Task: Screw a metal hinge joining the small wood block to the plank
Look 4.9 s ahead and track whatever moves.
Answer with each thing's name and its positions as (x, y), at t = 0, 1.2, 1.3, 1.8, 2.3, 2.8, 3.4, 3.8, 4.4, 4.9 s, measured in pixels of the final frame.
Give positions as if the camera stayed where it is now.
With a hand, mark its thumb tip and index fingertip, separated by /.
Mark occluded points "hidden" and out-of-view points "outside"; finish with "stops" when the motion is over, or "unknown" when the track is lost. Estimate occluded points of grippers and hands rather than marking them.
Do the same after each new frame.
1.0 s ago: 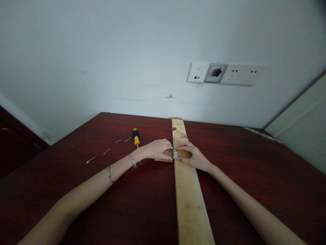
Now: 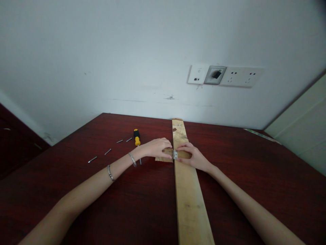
silver screw: (93, 159) (93, 159) (93, 159) (93, 159) (93, 159) (115, 147) (169, 139) (171, 142) (176, 145) (176, 144)
left hand: (172, 159)/(173, 149) (134, 127)/(138, 126) (123, 129)/(126, 128) (90, 157)/(90, 157) (92, 160)/(91, 161) (112, 150)/(112, 151) (172, 142)/(169, 142) (174, 145)/(171, 145) (178, 149)/(175, 148) (178, 148)/(175, 148)
right hand: (177, 159)/(176, 152) (199, 142)/(195, 141) (199, 142)/(195, 142) (196, 144)/(192, 143) (195, 144)/(192, 144) (194, 143)/(190, 144) (192, 143)/(189, 144) (187, 144)/(186, 145) (178, 144)/(176, 144) (177, 146)/(176, 146)

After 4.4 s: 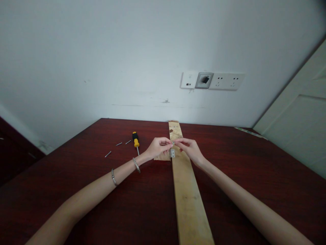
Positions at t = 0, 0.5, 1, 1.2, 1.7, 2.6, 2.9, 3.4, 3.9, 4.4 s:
silver screw: (173, 143) (172, 142) (174, 143) (175, 144) (174, 149) (173, 151) (173, 151) (173, 151) (173, 151) hidden
left hand: (174, 146)/(172, 147) (174, 146)/(172, 146) (175, 148)/(174, 146) (169, 138)/(169, 139) (166, 136)/(168, 138) stops
right hand: (175, 142)/(173, 143) (174, 144)/(173, 144) (176, 143)/(176, 144) (175, 144)/(176, 144) (174, 146)/(174, 147) stops

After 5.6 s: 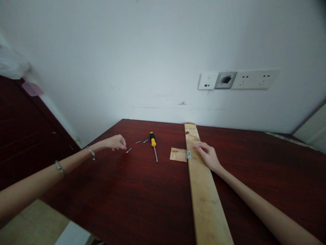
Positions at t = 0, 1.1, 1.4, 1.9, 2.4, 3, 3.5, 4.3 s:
silver screw: (129, 150) (137, 136) (164, 133) (186, 137) (188, 145) (189, 145) (192, 151) (190, 155)
left hand: (125, 149)/(124, 149) (134, 139)/(133, 140) (162, 136)/(161, 136) (184, 140)/(183, 142) (188, 146)/(186, 147) (190, 147)/(188, 148) (183, 139)/(183, 139) (182, 138)/(182, 140)
right hand: (196, 147)/(193, 149) (195, 146)/(193, 150) (195, 146)/(194, 150) (196, 146)/(193, 149) (193, 142)/(191, 140) (190, 145)/(190, 146) (191, 150)/(191, 152) (190, 155)/(190, 156)

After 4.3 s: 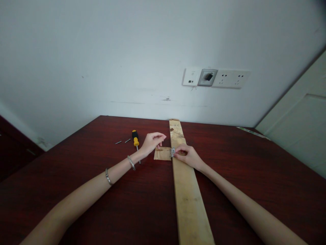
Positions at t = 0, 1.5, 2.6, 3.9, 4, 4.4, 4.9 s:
silver screw: (118, 142) (118, 142) (119, 142) (170, 138) (171, 138) (171, 141) (173, 143)
left hand: (166, 137)/(166, 139) (156, 125)/(155, 125) (116, 143)/(116, 145) (172, 141)/(169, 141) (172, 142)/(169, 142) (172, 143)/(169, 143) (175, 146)/(173, 146)
right hand: (174, 154)/(174, 155) (182, 147)/(183, 149) (181, 148)/(181, 151) (180, 147)/(180, 151) (180, 147)/(180, 150) (179, 141)/(177, 142) (174, 144)/(173, 143)

